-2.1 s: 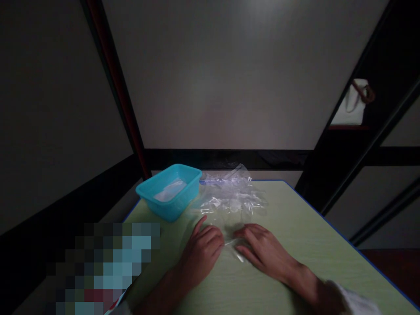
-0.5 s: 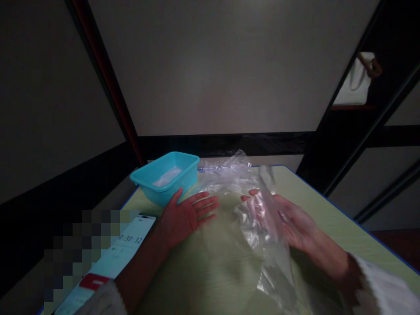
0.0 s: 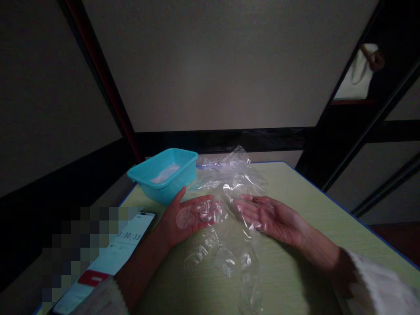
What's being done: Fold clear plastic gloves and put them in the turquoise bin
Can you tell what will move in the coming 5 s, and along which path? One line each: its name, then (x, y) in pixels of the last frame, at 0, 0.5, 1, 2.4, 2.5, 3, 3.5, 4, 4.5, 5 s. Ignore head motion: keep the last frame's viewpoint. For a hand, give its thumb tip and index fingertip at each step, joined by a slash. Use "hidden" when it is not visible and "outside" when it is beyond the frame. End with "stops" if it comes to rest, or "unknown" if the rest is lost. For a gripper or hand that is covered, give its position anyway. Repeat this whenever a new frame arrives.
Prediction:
clear plastic glove: (230, 238) (231, 238) (235, 233) (236, 231) (233, 232) (225, 241) (228, 257) (229, 249) (226, 255) (225, 259)
left hand: (189, 188)/(212, 196) (207, 223)/(215, 199) (209, 217)/(212, 200) (216, 213)/(225, 213) (218, 214)/(225, 219) (205, 193)/(207, 202) (208, 198)/(208, 208) (200, 199)/(204, 210) (200, 206)/(204, 201) (224, 230)/(224, 212)
right hand: (250, 200)/(242, 197) (254, 196)/(248, 189) (257, 199)/(255, 185) (252, 215)/(246, 197) (254, 215)/(248, 196) (258, 219)/(248, 198) (245, 205)/(248, 203) (248, 197)/(259, 209) (253, 204)/(244, 203) (229, 233)/(218, 216)

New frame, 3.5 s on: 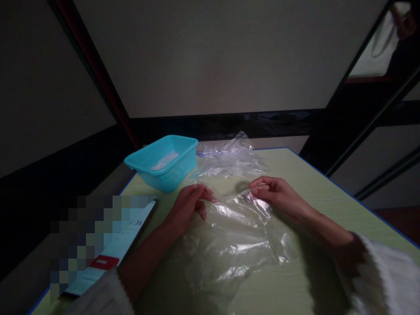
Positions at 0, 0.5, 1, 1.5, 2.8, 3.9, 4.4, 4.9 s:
clear plastic glove: (231, 241) (232, 233) (228, 239) (228, 243) (229, 242) (229, 242) (231, 241) (236, 222)
left hand: (210, 185)/(210, 194) (201, 185)/(206, 196) (201, 193)/(206, 188) (227, 216)/(226, 198) (227, 218)/(214, 193) (232, 221)/(214, 191) (230, 221)/(214, 191) (211, 199)/(209, 186)
right hand: (249, 191)/(252, 189) (252, 183)/(263, 195) (256, 189)/(247, 189) (232, 219)/(220, 202) (238, 214)/(240, 190) (229, 225)/(224, 198) (240, 219)/(236, 191) (247, 202)/(247, 180)

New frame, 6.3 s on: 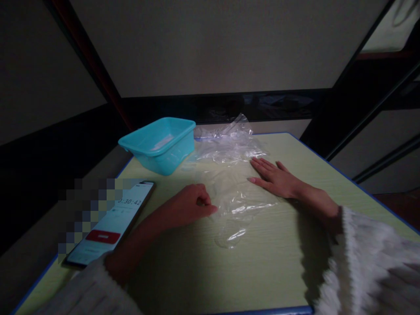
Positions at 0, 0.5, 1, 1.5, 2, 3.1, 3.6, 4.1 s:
clear plastic glove: (235, 198) (228, 199) (227, 199) (231, 200) (234, 200) (232, 198) stops
left hand: (215, 209)/(206, 210) (202, 221)/(187, 227) (194, 177)/(195, 184) (226, 189)/(221, 174) (231, 193)/(222, 174) (226, 194)/(218, 176) (230, 196)/(230, 181) (246, 221)/(246, 197)
right hand: (248, 179)/(248, 162) (248, 181)/(250, 161) (248, 171)/(246, 157) (233, 181)/(226, 169) (233, 184)/(233, 166) (242, 180)/(242, 163) (244, 176)/(242, 163) (239, 188)/(230, 174)

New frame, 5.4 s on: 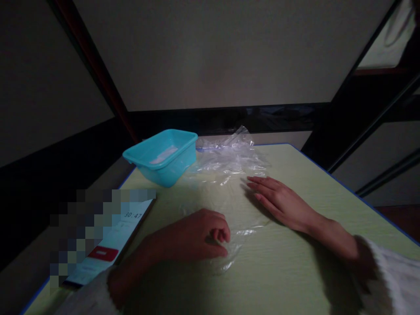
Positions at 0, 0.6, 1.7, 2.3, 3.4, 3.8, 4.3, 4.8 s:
left hand: (223, 251)/(224, 248) (211, 276)/(217, 269) (213, 264)/(217, 274) (220, 250)/(223, 252) (218, 233)/(224, 233) (215, 218)/(225, 204) (214, 212)/(220, 201) (211, 209)/(218, 197)
right hand: (255, 196)/(245, 187) (247, 233)/(254, 237) (248, 222)/(253, 231) (242, 266)/(240, 259) (239, 233)/(244, 240) (246, 213)/(251, 217) (245, 225)/(252, 218) (253, 210)/(257, 213)

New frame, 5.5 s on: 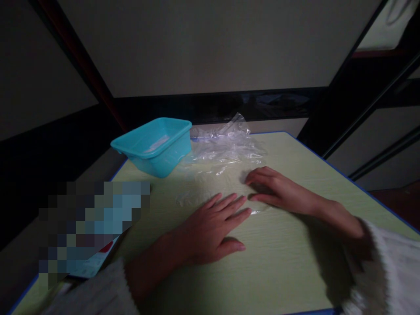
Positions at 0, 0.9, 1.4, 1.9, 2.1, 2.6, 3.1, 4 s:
clear plastic glove: (226, 189) (228, 189) (232, 197) (231, 201) stops
left hand: (244, 250)/(252, 213) (242, 244)/(249, 210) (229, 211)/(233, 194) (222, 200)/(221, 186) (222, 200)/(219, 183) (219, 194)/(219, 178) (220, 194)/(221, 189) (230, 206)/(229, 185)
right hand: (248, 197)/(244, 188) (254, 189)/(243, 173) (248, 199)/(237, 184) (246, 206)/(234, 193) (246, 206)/(235, 193) (246, 206)/(234, 193) (248, 197)/(238, 189) (240, 204)/(230, 182)

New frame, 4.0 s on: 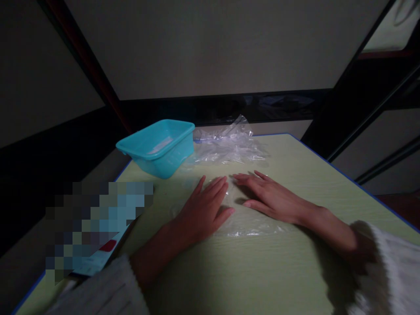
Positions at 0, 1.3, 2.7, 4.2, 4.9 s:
clear plastic glove: (235, 207) (235, 209) (238, 232) (244, 235) (244, 236)
left hand: (232, 209)/(231, 187) (210, 190)/(210, 171) (265, 278)/(266, 230) (217, 196)/(214, 179) (234, 230)/(231, 194)
right hand: (242, 207)/(233, 184) (257, 199)/(245, 193) (249, 193)/(235, 185) (249, 191)/(240, 183) (246, 231)/(230, 193)

